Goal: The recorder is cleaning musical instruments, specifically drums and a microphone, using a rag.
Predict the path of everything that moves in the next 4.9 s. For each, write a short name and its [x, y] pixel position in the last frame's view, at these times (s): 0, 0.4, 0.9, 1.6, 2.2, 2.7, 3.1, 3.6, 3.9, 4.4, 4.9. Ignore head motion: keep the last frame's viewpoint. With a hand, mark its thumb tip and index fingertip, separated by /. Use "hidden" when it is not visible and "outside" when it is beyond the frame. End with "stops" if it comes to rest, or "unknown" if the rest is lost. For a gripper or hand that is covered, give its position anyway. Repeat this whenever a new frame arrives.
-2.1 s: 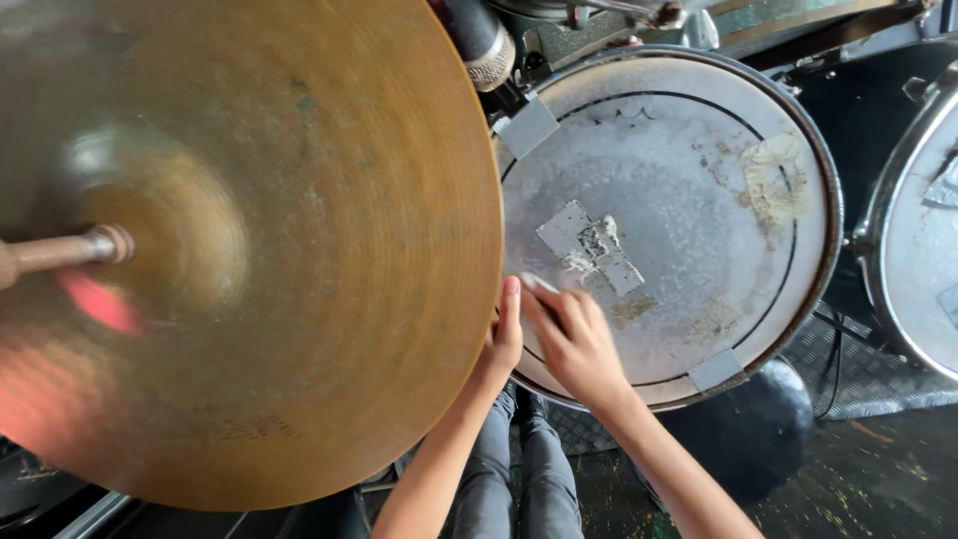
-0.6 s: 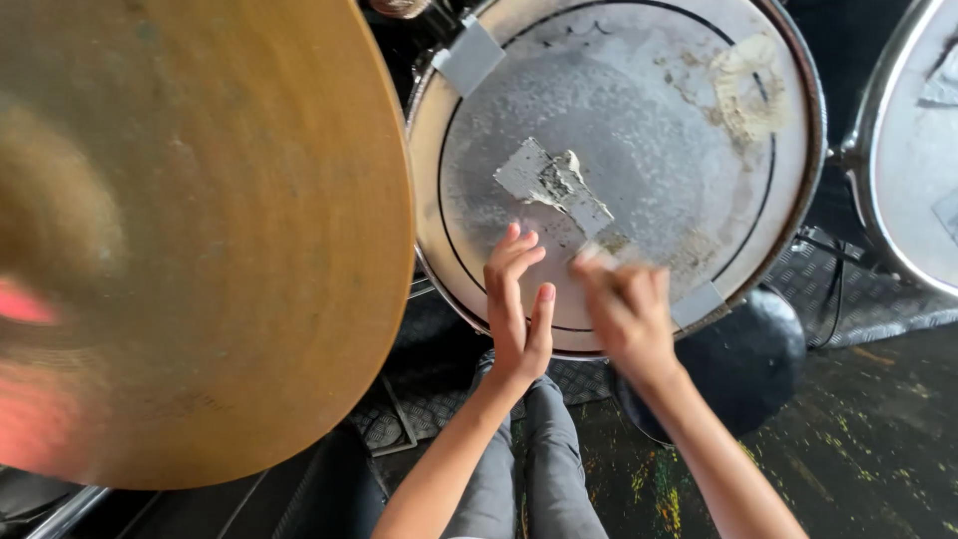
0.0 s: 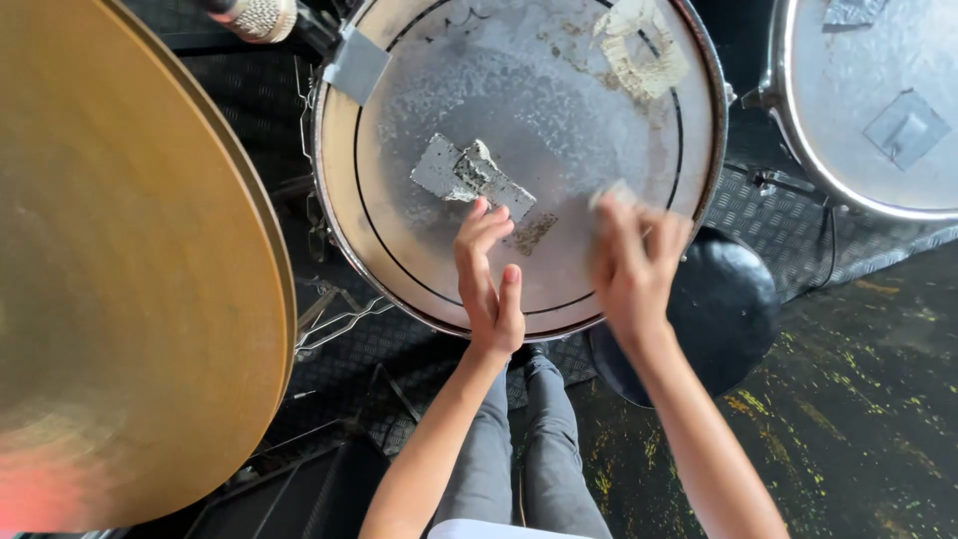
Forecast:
crumpled gray rag: [611, 201] [523, 146] [670, 50] [616, 66] [663, 83] [601, 83] outside [421, 27] [432, 46] [474, 149] [872, 278]
left hand: [514, 266]/[505, 223] [524, 201]/[516, 151] [575, 195]/[559, 150] [550, 187]/[532, 149] [547, 177]/[520, 139] [526, 174]/[502, 131] [424, 84]/[390, 51] [367, 85]/[348, 62] [379, 92]/[367, 72] [470, 117]/[456, 97] [886, 327]/[837, 254]
right hand: [608, 227]/[604, 199] [511, 196]/[515, 148] [675, 73]/[699, 32] [593, 109]/[589, 55] [677, 92]/[673, 46] [615, 124]/[581, 85] [420, 51]/outside [415, 36]/[390, 8] [459, 89]/[414, 55] [481, 215]/[455, 177] [877, 291]/[855, 249]

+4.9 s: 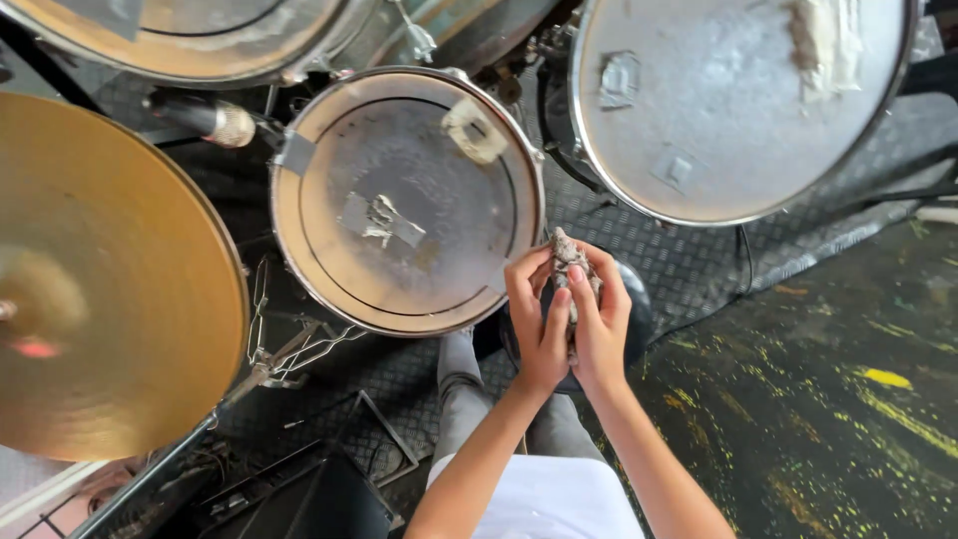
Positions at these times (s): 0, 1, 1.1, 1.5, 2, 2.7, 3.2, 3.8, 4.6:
crumpled gray rag: [566, 264] [601, 436] [590, 434] [581, 413] [707, 311] [805, 165] [762, 43] [724, 20] [602, 14]
left hand: [564, 289]/[546, 251] [600, 437]/[594, 409] [587, 432]/[578, 404] [577, 407]/[570, 380] [704, 301]/[694, 276] [810, 157]/[785, 143] [694, 106]/[678, 100] [645, 80]/[631, 70] [618, 45]/[602, 37]
right hand: [571, 271]/[565, 248] [616, 436]/[606, 421] [600, 446]/[589, 436] [589, 422]/[583, 412] [721, 308]/[711, 297] [821, 163]/[805, 157] [753, 51]/[763, 15] [732, 36]/[724, 2] [614, 40]/[596, 14]

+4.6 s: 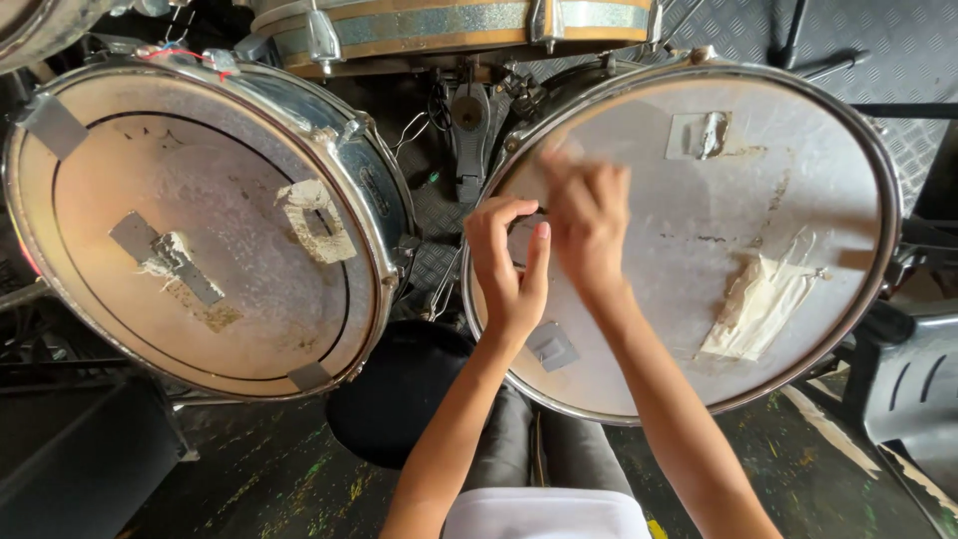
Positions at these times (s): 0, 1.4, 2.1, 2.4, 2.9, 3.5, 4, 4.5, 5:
crumpled gray rag: [560, 159] [753, 99] [772, 205] [827, 237] [867, 206] hidden hidden [646, 316] [588, 296]
left hand: [544, 225]/[530, 205] [681, 232]/[677, 211] [718, 228]/[715, 210] [787, 263]/[785, 243] [775, 270]/[774, 250] [738, 317]/[733, 299] [680, 358]/[672, 341] [628, 375]/[618, 362] [557, 377]/[545, 367]
right hand: [560, 193]/[549, 159] [741, 122]/[762, 81] [787, 189]/[799, 164] [820, 260]/[847, 234] [854, 235]/[891, 203] [675, 379]/[680, 363] [671, 368]/[676, 351] [633, 346]/[648, 321] [580, 317]/[585, 297]

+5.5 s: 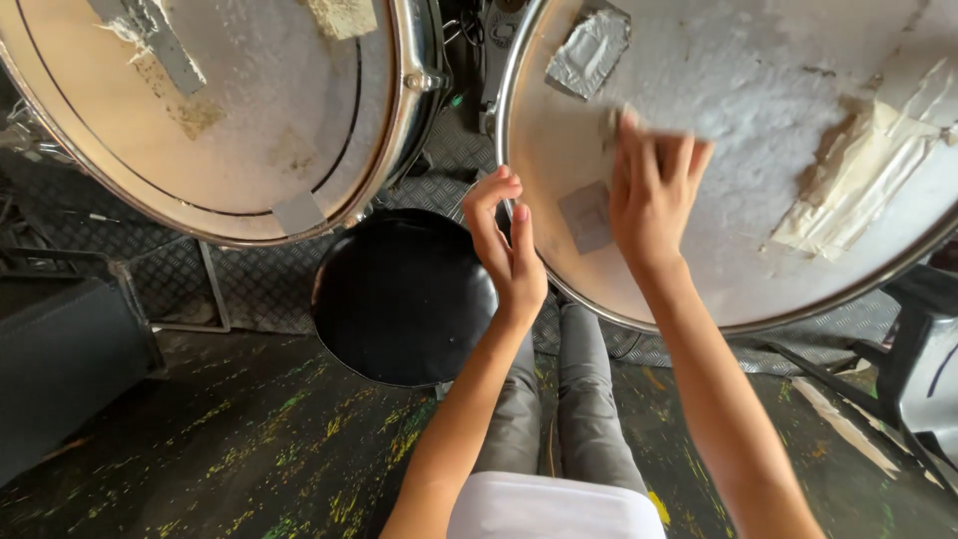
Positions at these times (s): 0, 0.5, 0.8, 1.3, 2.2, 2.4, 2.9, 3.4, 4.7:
crumpled gray rag: [617, 124] [589, 226] [620, 279] [762, 287] [523, 75] [552, 120] [657, 274] outside outside
left hand: [521, 205]/[515, 187] [521, 168]/[515, 147] [594, 240]/[588, 220] [736, 292]/[724, 275] [545, 102]/[529, 106] [523, 133]/[514, 140] [643, 279]/[621, 259] outside outside
right hand: [625, 150]/[626, 117] [556, 277]/[551, 259] [622, 292]/[624, 268] [767, 290]/[776, 276] [514, 114]/[524, 52] [531, 210]/[521, 180] [662, 284]/[663, 260] outside outside

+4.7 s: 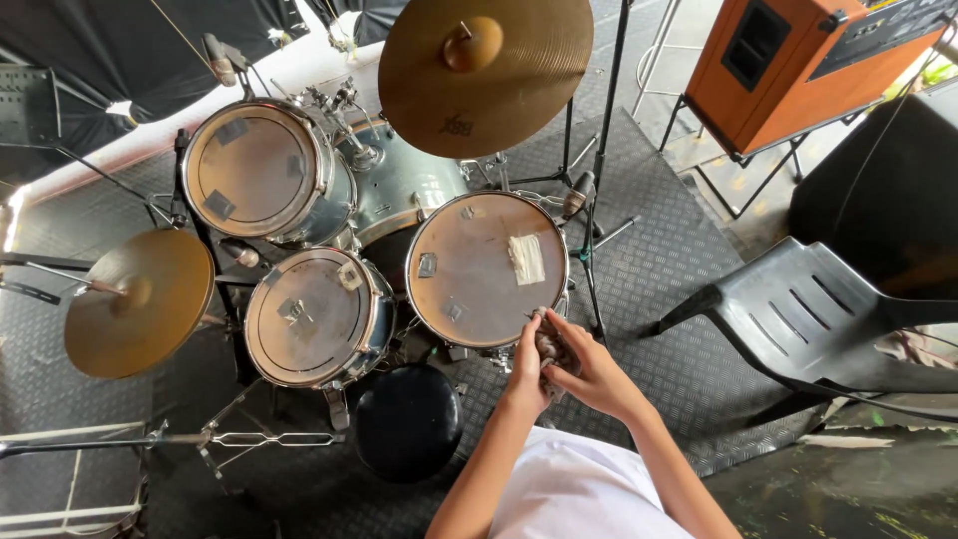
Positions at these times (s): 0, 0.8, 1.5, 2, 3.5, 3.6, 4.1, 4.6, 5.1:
crumpled gray rag: [549, 347] [523, 364] [513, 376] [499, 380] [507, 383] stops
left hand: [535, 316]/[569, 324] [503, 325]/[528, 325] [493, 346]/[521, 345] [475, 350]/[495, 353] [486, 354]/[513, 358] stops
right hand: [548, 371]/[549, 307] [523, 392]/[515, 323] [511, 405]/[500, 345] [503, 419]/[485, 361] [507, 412]/[493, 357] stops

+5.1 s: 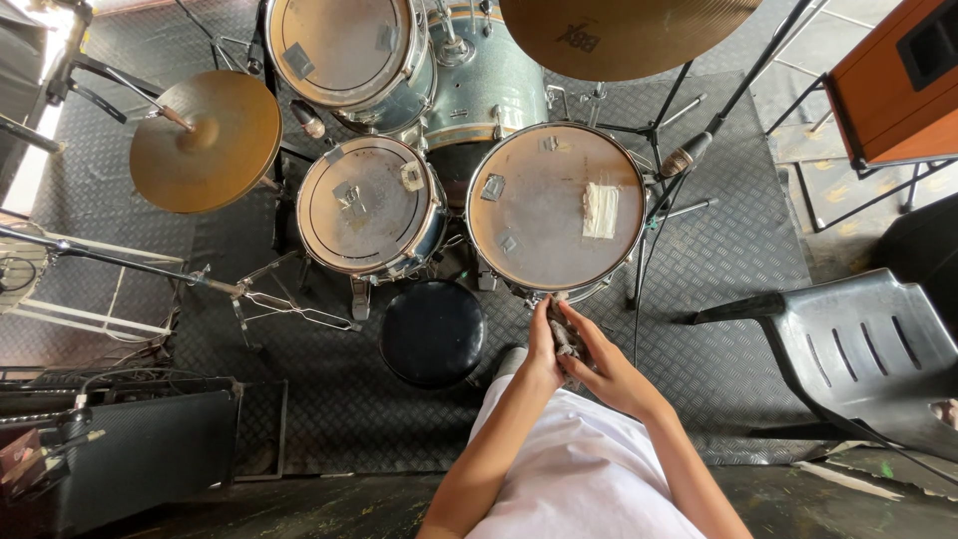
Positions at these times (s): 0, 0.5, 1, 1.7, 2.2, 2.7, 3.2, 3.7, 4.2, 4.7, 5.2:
crumpled gray rag: [563, 332] [563, 333] [563, 334] [569, 334] [607, 323] [632, 310] [691, 203] [701, 153] [734, 119] [696, 160] [774, 175]
black microphone with mesh head and clip: [684, 156] [684, 156] [684, 156] [684, 156] [684, 156] [684, 156] [684, 156] [684, 156] [684, 156] [680, 176] [758, 183]
left hand: [545, 296]/[571, 309] [545, 298]/[573, 310] [544, 299]/[571, 311] [549, 298]/[574, 307] [592, 285]/[612, 297] [616, 281]/[634, 297] [669, 193]/[693, 201] [668, 150]/[692, 152] [688, 172]/[708, 181] [688, 171]/[662, 184] [729, 173]/[707, 186]
right hand: [562, 360]/[564, 303] [562, 360]/[563, 303] [563, 362]/[563, 306] [570, 359]/[571, 304] [608, 345]/[617, 291] [635, 320]/[647, 273] [699, 209]/[700, 164] [722, 161]/[703, 114] [715, 121]/[720, 111] [688, 172]/[678, 150] [753, 194]/[752, 169]

